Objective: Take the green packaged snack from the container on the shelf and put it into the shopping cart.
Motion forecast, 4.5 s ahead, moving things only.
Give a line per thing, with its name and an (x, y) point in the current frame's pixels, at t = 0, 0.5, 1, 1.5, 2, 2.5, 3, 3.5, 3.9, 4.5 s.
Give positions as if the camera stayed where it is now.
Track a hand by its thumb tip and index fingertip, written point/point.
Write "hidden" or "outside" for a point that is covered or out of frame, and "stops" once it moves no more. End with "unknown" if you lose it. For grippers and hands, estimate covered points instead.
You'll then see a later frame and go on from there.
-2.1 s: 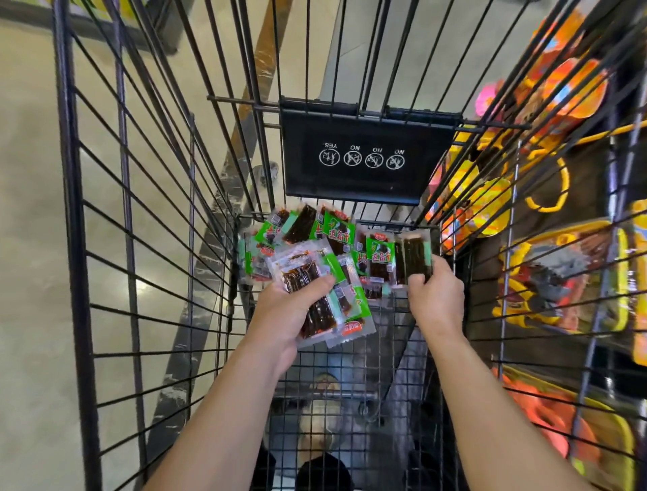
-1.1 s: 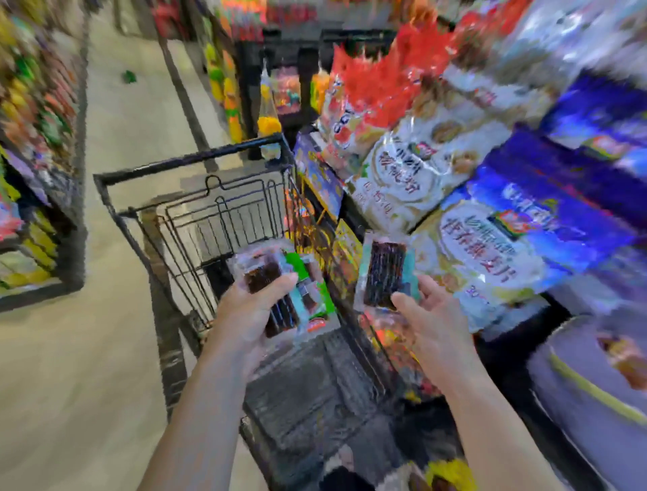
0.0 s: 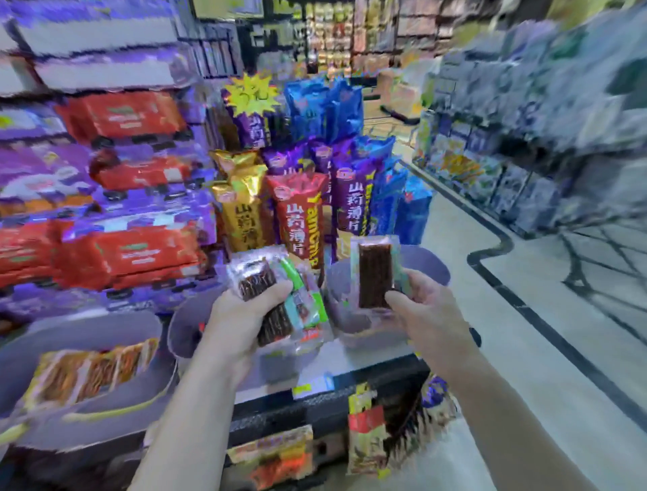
stack of green snack packets: (278, 301) (354, 262) (363, 287) (370, 310) (377, 303) hidden hidden hidden hidden hidden
green snack packet: (375, 274) (402, 245) (391, 275) (394, 298) (403, 300) hidden hidden hidden hidden hidden
left hand: (292, 290)/(285, 289) (364, 256)/(356, 254) (377, 283)/(364, 287) (378, 302)/(352, 294) (366, 285)/(348, 274) (311, 300)/(286, 288) outside unknown
right hand: (389, 297)/(375, 273) (412, 265)/(406, 254) (402, 290)/(401, 281) (395, 305)/(388, 289) (400, 281)/(400, 269) (348, 286)/(339, 265) (170, 473)/(161, 432) outside outside outside

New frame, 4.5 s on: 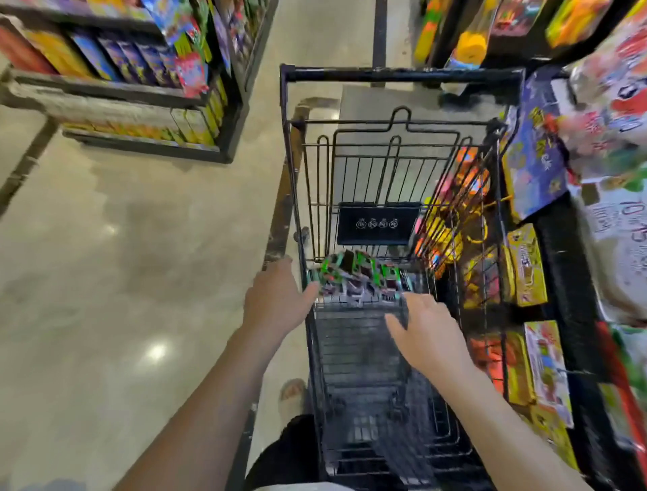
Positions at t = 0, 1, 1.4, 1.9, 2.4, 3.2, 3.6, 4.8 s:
stack of green snack packets: hidden (361, 258) (375, 257) (395, 260) (369, 286) (355, 298) stops
green snack packet: hidden hidden hidden hidden hidden (402, 275) (395, 281) (361, 299)
left hand: (317, 280)/(293, 260) (311, 246)/(301, 246) (314, 248)/(302, 242) (388, 255)/(356, 239) (381, 279)/(372, 281) (364, 290)/(355, 288) (367, 293)/(359, 289) (363, 291)/(353, 288)
right hand: (388, 313)/(405, 292) (359, 263)/(365, 256) (380, 262)/(379, 272) (402, 270)/(395, 262) (378, 295)/(378, 292) (399, 285)/(412, 276) (390, 280)/(406, 279) (385, 279)/(402, 280)

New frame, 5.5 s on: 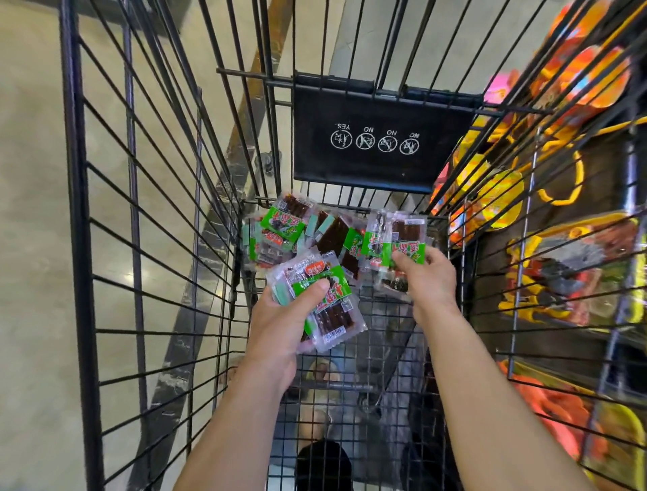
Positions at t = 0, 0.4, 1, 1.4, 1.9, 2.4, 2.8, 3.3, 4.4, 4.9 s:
stack of green snack packets: (311, 299) (319, 311) hidden hidden hidden hidden hidden hidden hidden hidden
bunch of green snack packets: (395, 251) (448, 257) hidden hidden hidden hidden hidden hidden hidden hidden
left hand: (332, 284)/(312, 277) (342, 290)/(313, 261) unknown
right hand: (391, 252)/(403, 247) (437, 271)/(439, 252) unknown

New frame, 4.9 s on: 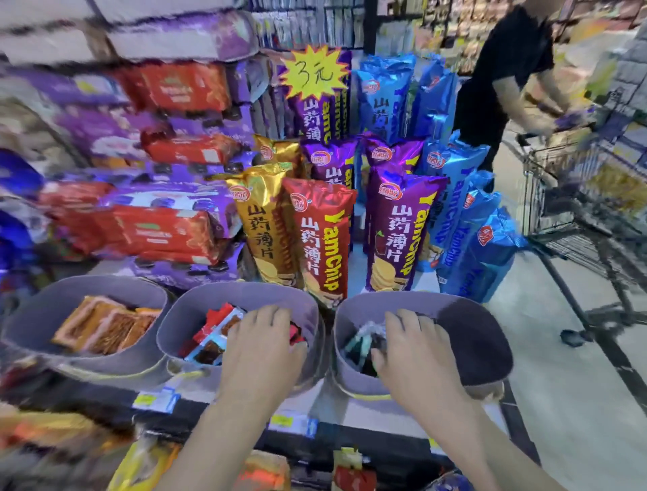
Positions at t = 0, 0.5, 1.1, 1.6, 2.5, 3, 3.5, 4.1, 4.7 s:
left hand: (306, 337)/(288, 310) outside outside outside outside outside outside outside outside
right hand: (372, 343)/(385, 312) (121, 444)/(148, 393) outside outside outside outside outside outside outside

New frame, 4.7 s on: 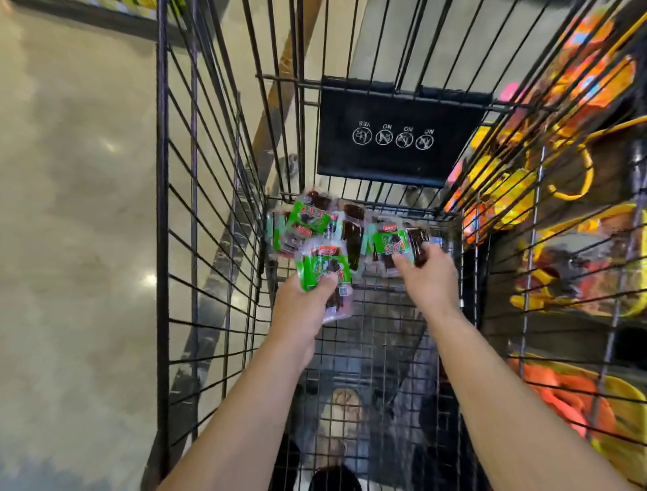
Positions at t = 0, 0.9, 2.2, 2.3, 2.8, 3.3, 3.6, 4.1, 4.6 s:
green snack packet: (325, 275) (339, 278) (324, 287) (323, 286) (301, 277) hidden hidden hidden hidden
green snack packets: (392, 246) (399, 262) (348, 289) (348, 288) (351, 287) hidden hidden hidden hidden
pair of green snack packets: hidden hidden (397, 242) (401, 242) (489, 269) hidden hidden hidden hidden
left hand: (333, 274)/(331, 277) (354, 261)/(353, 266) (354, 289)/(346, 283) (353, 288)/(344, 282) (355, 286)/(339, 266) unknown
right hand: (393, 252)/(413, 251) (391, 277)/(386, 268) (397, 246)/(407, 245) (403, 247)/(411, 247) (492, 286)/(497, 280) unknown

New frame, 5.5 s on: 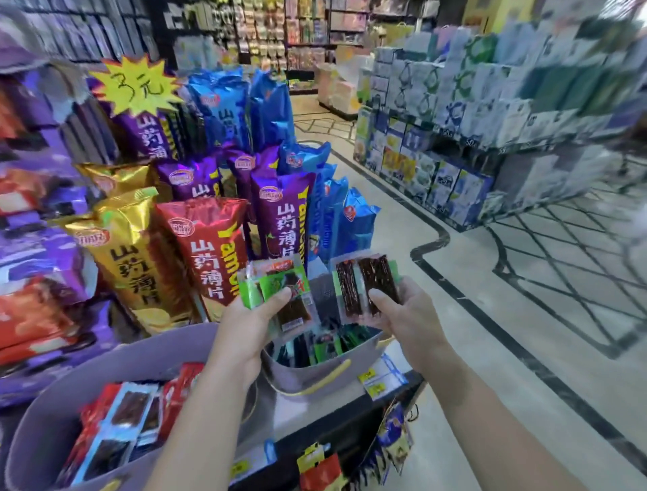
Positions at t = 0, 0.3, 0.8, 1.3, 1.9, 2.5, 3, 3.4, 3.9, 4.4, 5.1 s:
green snack packet: (263, 296) (283, 307) (300, 331) hidden hidden hidden hidden hidden hidden hidden hidden
green snack packets: (285, 296) (302, 301) (313, 324) (306, 336) (306, 336) (306, 336) hidden hidden hidden hidden hidden
pair of green snack packets: (365, 286) (348, 290) (336, 314) (342, 322) hidden hidden hidden hidden hidden hidden hidden
left hand: (292, 291)/(282, 282) (304, 304)/(297, 301) (314, 331)/(294, 324) (315, 327)/(273, 312) (276, 344)/(243, 343) outside unknown
right hand: (373, 292)/(376, 289) (356, 296)/(357, 290) (341, 317)/(339, 308) (338, 321)/(348, 296) (309, 327)/(309, 301) outside unknown

